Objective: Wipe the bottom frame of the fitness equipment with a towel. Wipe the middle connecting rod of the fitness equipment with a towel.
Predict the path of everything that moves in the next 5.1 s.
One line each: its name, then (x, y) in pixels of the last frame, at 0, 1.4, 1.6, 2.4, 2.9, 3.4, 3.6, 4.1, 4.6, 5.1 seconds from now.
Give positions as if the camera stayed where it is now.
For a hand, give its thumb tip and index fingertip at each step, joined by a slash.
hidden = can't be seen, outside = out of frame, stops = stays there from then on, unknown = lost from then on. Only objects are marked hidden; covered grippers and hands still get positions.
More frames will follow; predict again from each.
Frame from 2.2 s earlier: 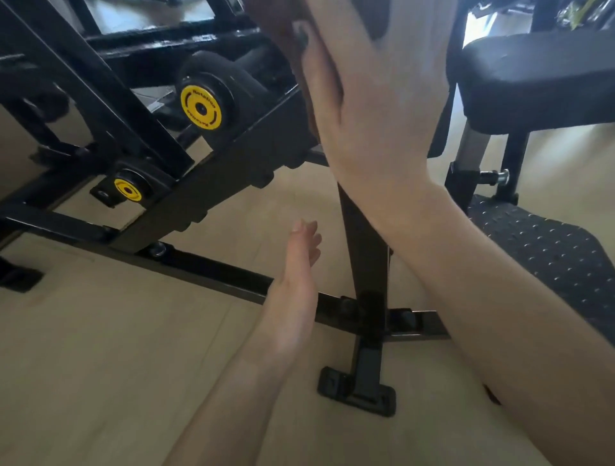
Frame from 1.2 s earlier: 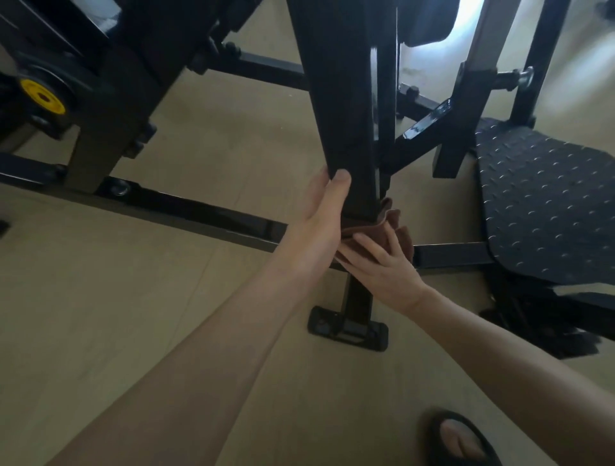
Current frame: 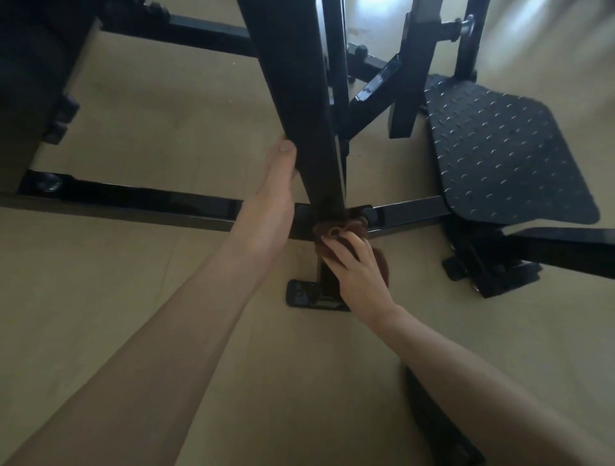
brown towel: (348, 250) (221, 229) (213, 252) (156, 237) (245, 210) (244, 212) (251, 219) (167, 211) (245, 218) (118, 202)
left hand: (287, 140)/(280, 143) (187, 236)/(203, 247) (170, 228)/(203, 239) (141, 199)/(126, 196) (249, 172)/(239, 167) (283, 212)/(287, 191) (282, 218)/(282, 197) (189, 195)/(191, 194) (281, 215)/(282, 198) (132, 181)/(138, 184)
right hand: (339, 268)/(322, 248) (225, 240)/(210, 235) (209, 253)/(184, 244) (129, 249)/(140, 201) (238, 224)/(259, 173) (241, 245)/(283, 180) (274, 242)/(291, 183) (271, 239)/(288, 191) (272, 227)/(293, 185) (248, 236)/(261, 193)

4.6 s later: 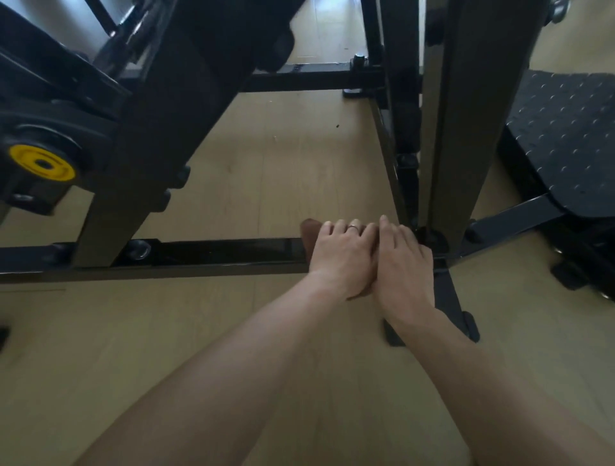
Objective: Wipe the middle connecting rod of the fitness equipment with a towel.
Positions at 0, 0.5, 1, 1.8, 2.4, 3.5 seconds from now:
brown towel: (334, 255) (206, 260) (306, 250) (345, 250) (205, 259) (288, 254)
left hand: (377, 247)/(370, 227) (219, 235)/(219, 237) (343, 237)/(333, 235) (386, 241)/(374, 229) (208, 245)/(209, 239) (291, 245)/(302, 227)
right hand: (369, 260)/(387, 212) (338, 274)/(346, 226) (335, 267)/(361, 214) (390, 267)/(386, 208) (363, 278)/(368, 226) (321, 94)/(287, 41)

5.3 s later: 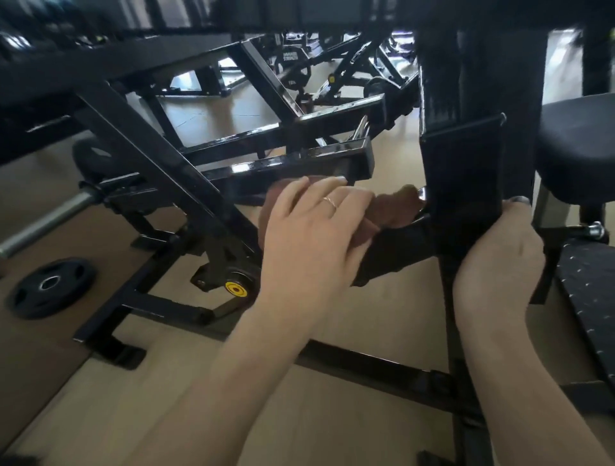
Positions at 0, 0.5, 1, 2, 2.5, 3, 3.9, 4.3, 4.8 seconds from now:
brown towel: hidden hidden hidden (302, 275) (304, 275) (287, 285) (224, 306) (220, 268) (217, 297)

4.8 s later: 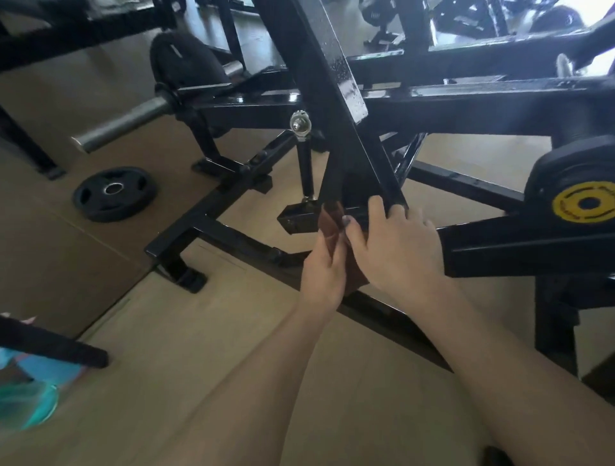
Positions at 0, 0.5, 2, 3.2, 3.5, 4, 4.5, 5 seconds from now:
brown towel: (338, 245) (338, 259) hidden (248, 250) (249, 250) (208, 229) (210, 227) (197, 223)
left hand: (350, 227)/(351, 224) (347, 258)/(341, 240) (287, 260)/(296, 250) (258, 252)/(262, 236) (261, 255)/(266, 238) (219, 228)/(219, 215) (217, 229)/(220, 217) (204, 222)/(200, 210)
right hand: (349, 215)/(374, 208) (350, 217)/(376, 204) (267, 248)/(279, 251) (283, 245)/(320, 261) (264, 251)/(302, 258) (261, 262)/(297, 257) (240, 270)/(266, 241) (237, 267)/(265, 240)

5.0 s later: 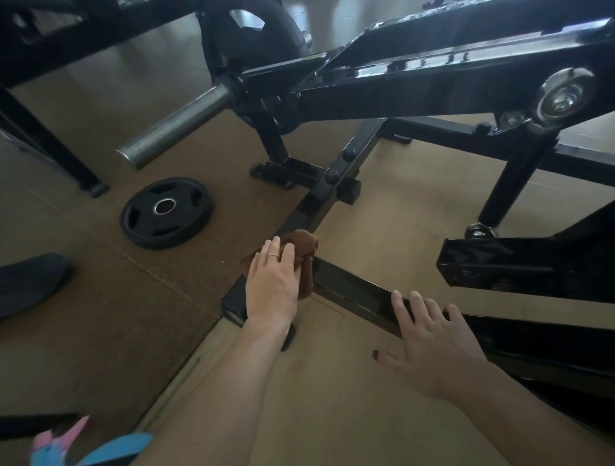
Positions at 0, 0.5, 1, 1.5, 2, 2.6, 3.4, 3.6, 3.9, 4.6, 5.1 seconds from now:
brown towel: (286, 261) (283, 246) (270, 258) (266, 271) (315, 209) (288, 258) (579, 273) (517, 276) outside outside outside
left hand: (298, 260)/(288, 242) (282, 233)/(264, 225) (270, 242)/(257, 242) (265, 259)/(253, 252) (319, 200)/(308, 190) (292, 251)/(284, 243) (601, 241)/(564, 244) (540, 263)/(522, 256) outside/(596, 211) outside outside
right hand: (377, 347)/(393, 288) (371, 347)/(395, 287) (373, 351)/(393, 287) (374, 349)/(395, 288) (374, 354)/(393, 287) (384, 354)/(395, 286) outside outside outside outside unknown

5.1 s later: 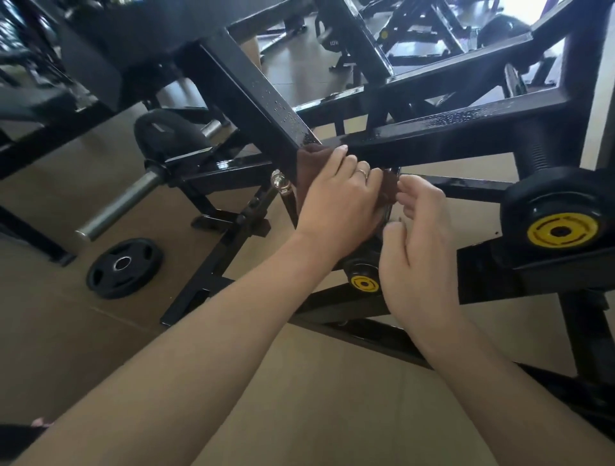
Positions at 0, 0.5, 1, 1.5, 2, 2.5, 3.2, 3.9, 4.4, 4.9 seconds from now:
brown towel: (336, 183) (330, 193) (310, 175) (302, 168) (327, 197) (234, 97) (277, 143) (357, 217) (377, 221) (374, 219)
left hand: (378, 198)/(360, 187) (313, 181)/(272, 111) (272, 158)/(279, 154) (280, 169)/(279, 155) (291, 169)/(278, 154) (293, 165)/(284, 161) (291, 160)/(289, 163) (293, 166)/(289, 159) (292, 156)/(285, 156) (305, 160)/(282, 159)
right hand: (396, 218)/(399, 178) (331, 194)/(347, 161) (303, 169)/(315, 124) (305, 170)/(311, 123) (327, 189)/(340, 146) (233, 78)/(239, 22) (273, 119)/(277, 73) (368, 194)/(360, 178) (395, 208)/(397, 215) (386, 207)/(390, 212)

